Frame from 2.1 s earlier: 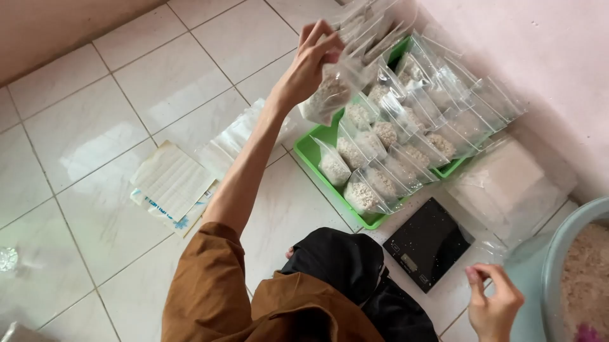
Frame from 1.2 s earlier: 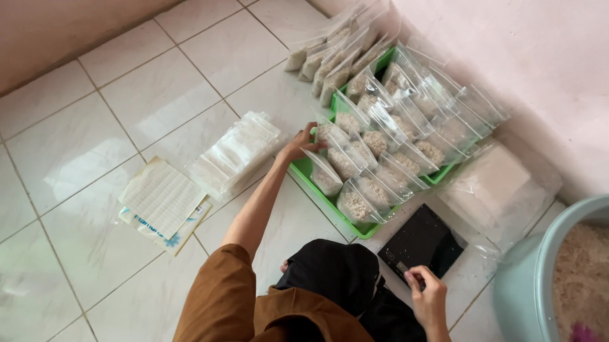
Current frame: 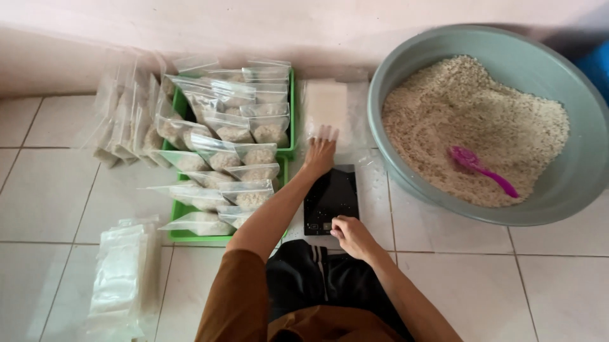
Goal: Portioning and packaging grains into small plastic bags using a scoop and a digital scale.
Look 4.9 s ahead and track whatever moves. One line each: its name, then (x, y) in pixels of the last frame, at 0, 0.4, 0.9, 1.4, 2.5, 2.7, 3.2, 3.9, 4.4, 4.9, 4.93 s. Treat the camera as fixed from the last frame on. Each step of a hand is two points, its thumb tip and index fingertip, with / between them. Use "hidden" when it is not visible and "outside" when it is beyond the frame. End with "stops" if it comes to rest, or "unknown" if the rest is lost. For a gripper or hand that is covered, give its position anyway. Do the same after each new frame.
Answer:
clear zip bag of grain: hidden hidden (328, 140) (331, 155) (347, 193) (346, 193) (341, 196) (338, 200) (335, 211) (347, 209) (349, 211)
left hand: (328, 155)/(336, 129) (324, 138)/(330, 136) (335, 150)/(331, 151) (332, 155)/(330, 157) (334, 185)/(338, 182) (335, 193)/(335, 190) (333, 191)/(335, 191) (332, 203)/(331, 205) (336, 210)/(335, 219) (357, 242)/(342, 185) (358, 247)/(341, 184)
right hand: (333, 232)/(339, 237) (331, 232)/(336, 236) (332, 234)/(337, 237) (329, 184)/(347, 152) (318, 217)/(367, 166) (318, 215)/(356, 163) (320, 217)/(344, 164) (329, 224)/(328, 173) (342, 212)/(331, 188) (353, 214)/(346, 177) (353, 215)/(346, 176)

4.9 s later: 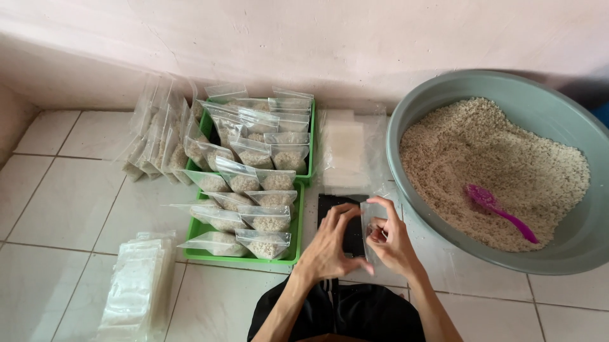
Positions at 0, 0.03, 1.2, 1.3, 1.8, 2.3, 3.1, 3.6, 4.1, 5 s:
clear zip bag of grain: (366, 235) (369, 237) (379, 227) (390, 218) (494, 170) (494, 171) (490, 170) (487, 162) (494, 166) (478, 165)
magenta plastic scoop: (499, 211) (499, 211) (499, 211) (499, 211) (499, 211) (506, 209) (571, 163) (502, 184) (553, 175) (528, 158)
left hand: (377, 269)/(363, 211) (377, 274)/(363, 209) (382, 241)/(381, 202) (402, 225)/(405, 201) (493, 187)/(506, 144) (507, 203)/(500, 146) (496, 194)/(491, 142) (487, 188)/(486, 131) (504, 195)/(496, 138) (482, 187)/(477, 146)
right hand: (372, 240)/(367, 203) (372, 241)/(367, 202) (393, 240)/(398, 202) (414, 241)/(430, 200) (561, 183)/(560, 173) (515, 216)/(525, 202) (567, 169)/(580, 170) (511, 183)/(510, 189) (577, 185)/(572, 190) (536, 164)/(546, 174)

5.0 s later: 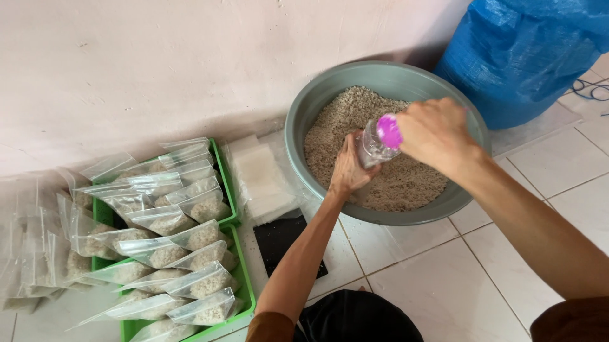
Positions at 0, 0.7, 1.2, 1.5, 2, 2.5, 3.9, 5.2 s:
magenta plastic scoop: (402, 131) (396, 160) (399, 167) (417, 159) (442, 130) (416, 133) (394, 161) (405, 124)
left hand: (383, 164)/(366, 132) (377, 153)/(354, 126) (380, 158)/(358, 126) (385, 168)/(368, 130) (396, 169)/(376, 132) (393, 168)/(374, 132) (377, 163)/(355, 130) (386, 170)/(366, 136)
right hand: (408, 134)/(417, 139) (404, 164)/(411, 165) (405, 166)/(412, 174) (425, 158)/(428, 167) (456, 132)/(457, 142) (426, 125)/(438, 133) (402, 163)/(405, 168) (417, 117)/(424, 124)

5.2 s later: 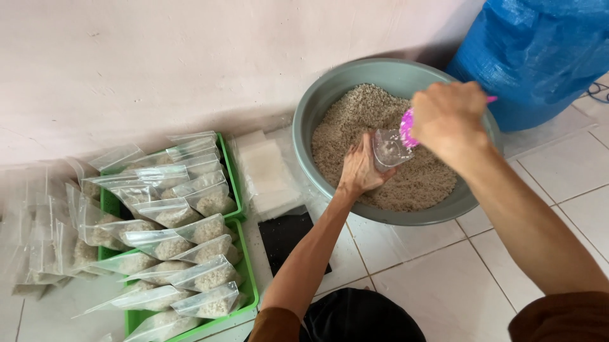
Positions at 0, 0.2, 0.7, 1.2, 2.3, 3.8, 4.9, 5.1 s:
clear zip bag of grain: (390, 150) (387, 149) (373, 143) (412, 129) (413, 149) (407, 147) (400, 138) (400, 135)
magenta plastic scoop: (423, 122) (441, 124) (418, 179) stops
left hand: (396, 169)/(376, 134) (396, 167)/(374, 135) (391, 155)/(362, 132) (408, 181)/(382, 123) (394, 185)/(385, 151) (402, 186)/(390, 154) (401, 173)/(383, 139) (404, 171)/(383, 137)
right hand: (431, 116)/(437, 123) (447, 123)/(455, 126) (363, 187)/(369, 155) (387, 157)/(401, 138) (391, 162)/(412, 129) (394, 160)/(417, 122) (434, 101)/(425, 111) (430, 144)/(444, 105)

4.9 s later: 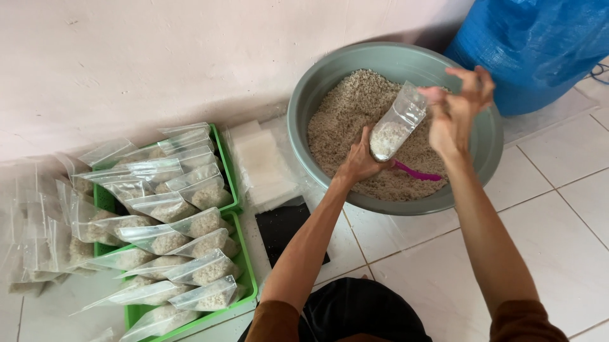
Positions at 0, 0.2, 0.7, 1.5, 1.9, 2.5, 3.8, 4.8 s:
clear zip bag of grain: (396, 125) (396, 122) (380, 110) (366, 105) (376, 108) (386, 119) stops
magenta plastic scoop: (405, 169) (405, 169) (400, 164) (398, 160) (402, 159) (483, 92) (452, 124) (413, 154)
left hand: (397, 161)/(378, 126) (399, 159)/(379, 125) (388, 141)/(360, 107) (370, 134)/(340, 108) (371, 138)/(346, 109) (368, 155)/(356, 116) (385, 156)/(365, 119) (401, 159)/(380, 115)
right hand: (429, 86)/(421, 97) (426, 131)/(440, 90) (394, 158)/(394, 150) (404, 157)/(412, 158) (415, 157)/(420, 167) (509, 91)/(511, 107) (458, 119)/(469, 131) (389, 134)/(401, 86)

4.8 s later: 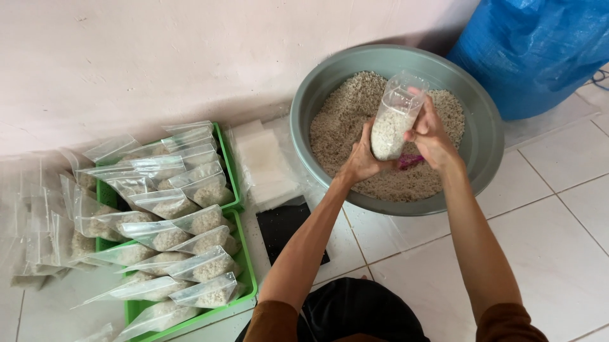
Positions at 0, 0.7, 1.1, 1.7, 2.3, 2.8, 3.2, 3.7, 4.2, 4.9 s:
clear zip bag of grain: (395, 120) (409, 123) (396, 116) (404, 123) (367, 125) (290, 180) (285, 210) (280, 214) (276, 209) (281, 219)
left hand: (405, 162)/(385, 118) (397, 164)/(387, 120) (390, 154)/(382, 122) (393, 159)/(383, 127) (361, 177)/(338, 132) (305, 200)/(269, 158) (284, 231)/(267, 214) (272, 233)/(260, 217) (268, 233)/(258, 217) (293, 241)/(261, 216)
right hand: (394, 137)/(407, 89) (382, 158)/(398, 127) (381, 157)/(405, 117) (382, 155)/(403, 122) (354, 164)/(363, 132) (292, 201)/(288, 182) (280, 231)/(283, 211) (276, 241)/(275, 215) (281, 235)/(281, 206) (284, 253)/(281, 224)

